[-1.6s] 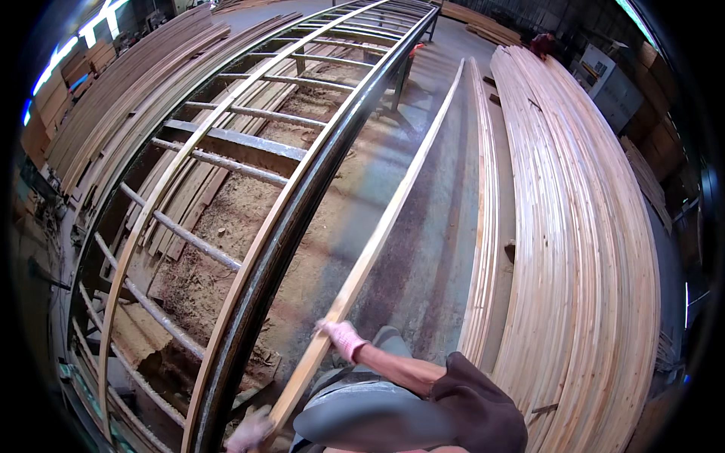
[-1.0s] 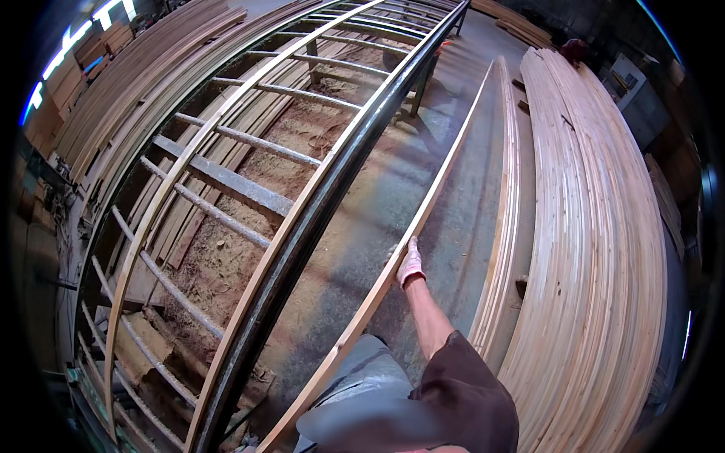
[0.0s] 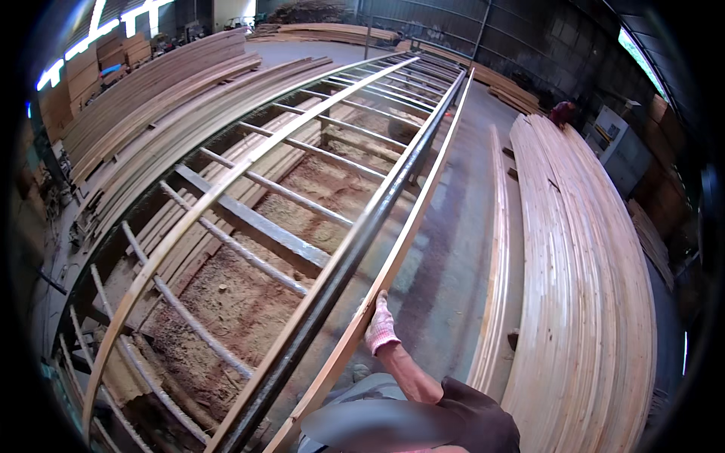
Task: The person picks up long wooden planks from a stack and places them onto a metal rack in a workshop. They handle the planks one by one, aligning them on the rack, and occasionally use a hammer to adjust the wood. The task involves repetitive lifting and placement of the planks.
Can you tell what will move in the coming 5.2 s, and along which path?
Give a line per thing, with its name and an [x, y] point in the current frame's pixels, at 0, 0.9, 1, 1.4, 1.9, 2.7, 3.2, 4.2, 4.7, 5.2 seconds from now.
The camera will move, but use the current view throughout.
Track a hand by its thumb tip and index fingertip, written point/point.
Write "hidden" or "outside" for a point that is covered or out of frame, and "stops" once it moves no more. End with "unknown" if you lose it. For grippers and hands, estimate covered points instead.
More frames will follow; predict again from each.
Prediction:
long wooden plank: [410, 230] [308, 209] [301, 198] [291, 203] [182, 320] stops
long wooden plank: [346, 243] [346, 243] [346, 243] [346, 243] [296, 330] [258, 357] [330, 245] [274, 341] [242, 373] [236, 375]
left hand: outside outside outside [142, 411]/[137, 411] [191, 377]/[170, 360] [248, 380]/[239, 384] [238, 382]/[237, 386] [242, 363]/[234, 376] outside/[384, 445] [460, 445]/[464, 446]
right hand: [385, 292]/[365, 300] [294, 247]/[283, 254] [283, 245]/[278, 253] [293, 349]/[281, 326] [285, 333]/[279, 326] [283, 333]/[277, 324] [269, 325]/[271, 313] [289, 329]/[276, 314] [280, 328]/[274, 313] [279, 324]/[278, 319]

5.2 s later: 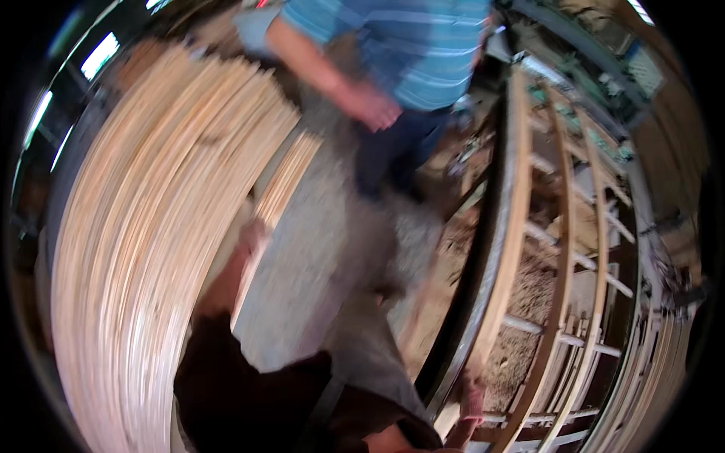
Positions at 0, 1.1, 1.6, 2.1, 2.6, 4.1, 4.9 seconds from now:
long wooden plank: [498, 300] [495, 330] [475, 371] [492, 333] [489, 324] [506, 261] [418, 446]
left hand: [267, 234]/[263, 231] [367, 283]/[365, 283] [490, 348]/[493, 341] [492, 346]/[487, 339] [493, 346]/[491, 339] [497, 216]/[508, 214] [500, 304]/[503, 306]
right hand: [467, 369]/[466, 370] [459, 377]/[469, 383] [480, 386]/[484, 388] [496, 370]/[509, 363] [444, 373]/[463, 373] [489, 298]/[501, 302] [493, 290]/[492, 299]

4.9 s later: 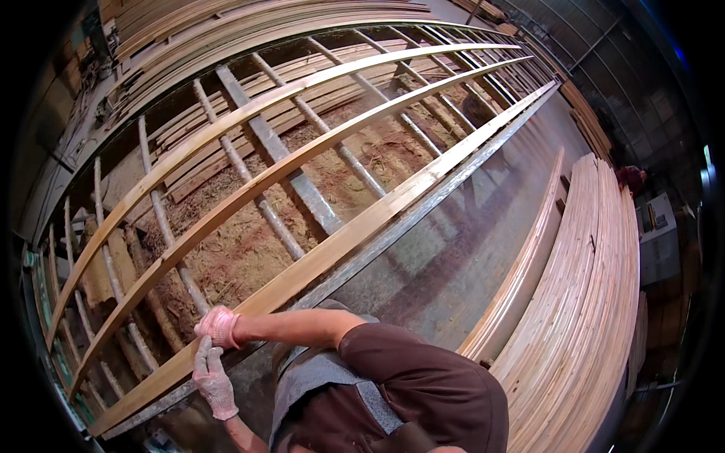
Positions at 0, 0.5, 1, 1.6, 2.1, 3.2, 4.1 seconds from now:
long wooden plank: [357, 230] [345, 217] [304, 241] [248, 306] [248, 307] [104, 432] [104, 432]
left hand: [212, 352]/[208, 342] [207, 347]/[177, 323] [192, 360]/[169, 346] [217, 359]/[197, 355] [216, 357]/[199, 354] unknown
right hand: [210, 345]/[213, 335] [189, 331]/[203, 325] [187, 355]/[196, 343] [254, 332]/[257, 311] [262, 324]/[261, 303] [128, 262]/[129, 252] [175, 438]/[173, 431]

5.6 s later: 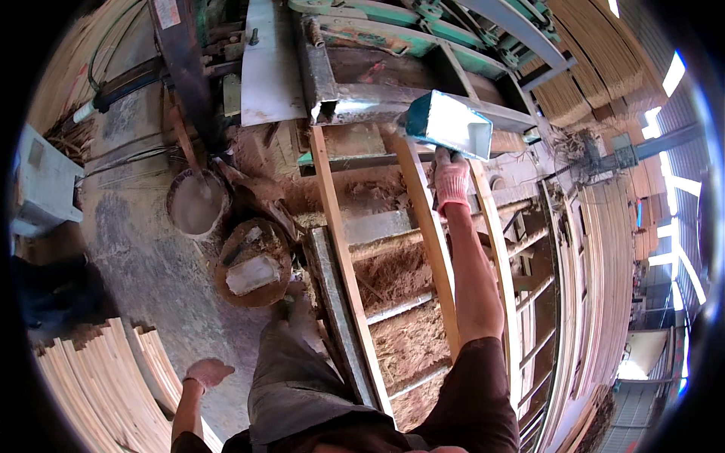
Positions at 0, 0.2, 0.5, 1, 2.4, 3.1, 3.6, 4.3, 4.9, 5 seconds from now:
teal glue applicator box: [450, 126] [453, 124] [480, 201] [499, 411] outside outside outside stops
left hand: [233, 375]/[222, 372] [229, 379]/[226, 381] [234, 365]/[237, 368] [283, 427]/[276, 425] outside outside outside outside outside outside
right hand: [440, 150]/[438, 159] [440, 146]/[440, 154] [470, 222]/[470, 230] [491, 410]/[494, 402] outside outside outside outside stops

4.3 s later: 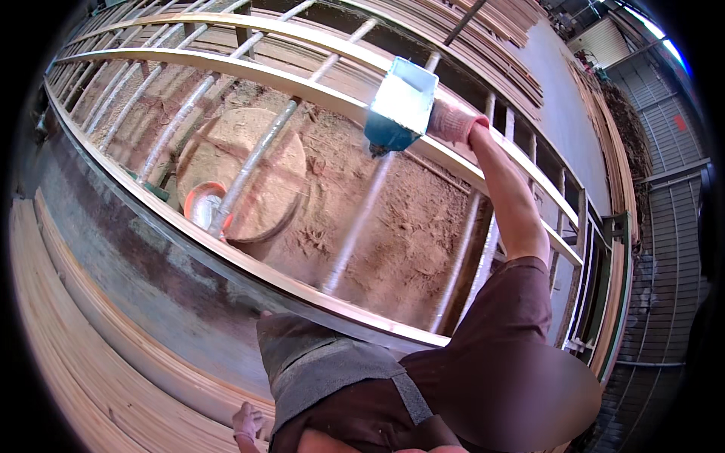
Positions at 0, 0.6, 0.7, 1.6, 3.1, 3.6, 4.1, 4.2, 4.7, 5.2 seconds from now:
teal glue applicator box: [400, 106] [529, 192] [534, 199] [590, 256] [581, 250] [578, 247] [515, 171] [492, 152] [325, 65] [187, 43]
left hand: [246, 403]/[253, 408] [340, 411]/[339, 412] [356, 420]/[359, 424] [447, 410]/[445, 414] [430, 406]/[428, 408] [440, 410]/[436, 412] [382, 428]/[382, 429] [352, 432]/[354, 431] [268, 418]/[276, 417] [149, 362]/[159, 365]
right hand: [442, 138]/[444, 126] [541, 220]/[541, 206] [549, 229]/[548, 216] [595, 268]/[594, 264] [588, 265]/[585, 262] [581, 259]/[578, 253] [523, 194]/[519, 184] [499, 175]/[496, 164] [335, 83]/[336, 76] [189, 58]/[199, 52]

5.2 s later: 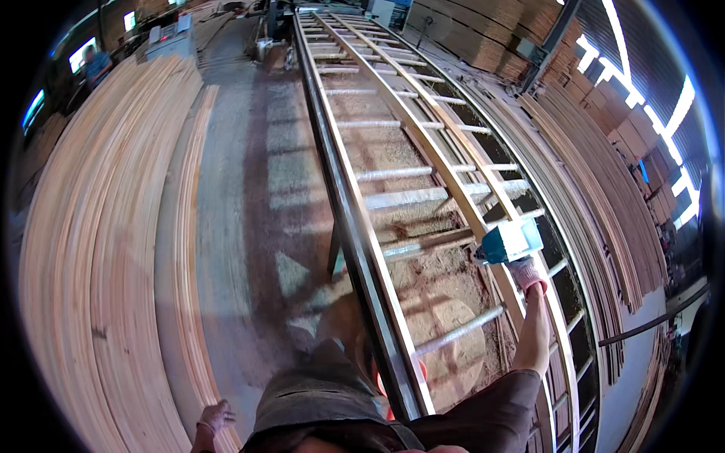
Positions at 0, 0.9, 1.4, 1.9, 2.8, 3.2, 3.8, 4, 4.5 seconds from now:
teal glue applicator box: [510, 241] [408, 77] [372, 47] [358, 33] [337, 17] [332, 9] [329, 3] [316, 6] [295, 43]
left hand: [224, 402]/[229, 408] [230, 170]/[230, 180] [240, 125]/[240, 136] [248, 79]/[247, 83] [255, 56]/[255, 62] [261, 53]/[261, 57] [260, 47]/[260, 51] [260, 44]/[259, 49] [247, 47]/[247, 50]
right hand: [504, 263]/[509, 260] [404, 83]/[409, 84] [369, 52]/[374, 52] [356, 37]/[359, 38] [337, 18]/[339, 19] [330, 12]/[332, 14] [326, 7]/[327, 8] [314, 8]/[316, 9] [293, 43]/[296, 44]

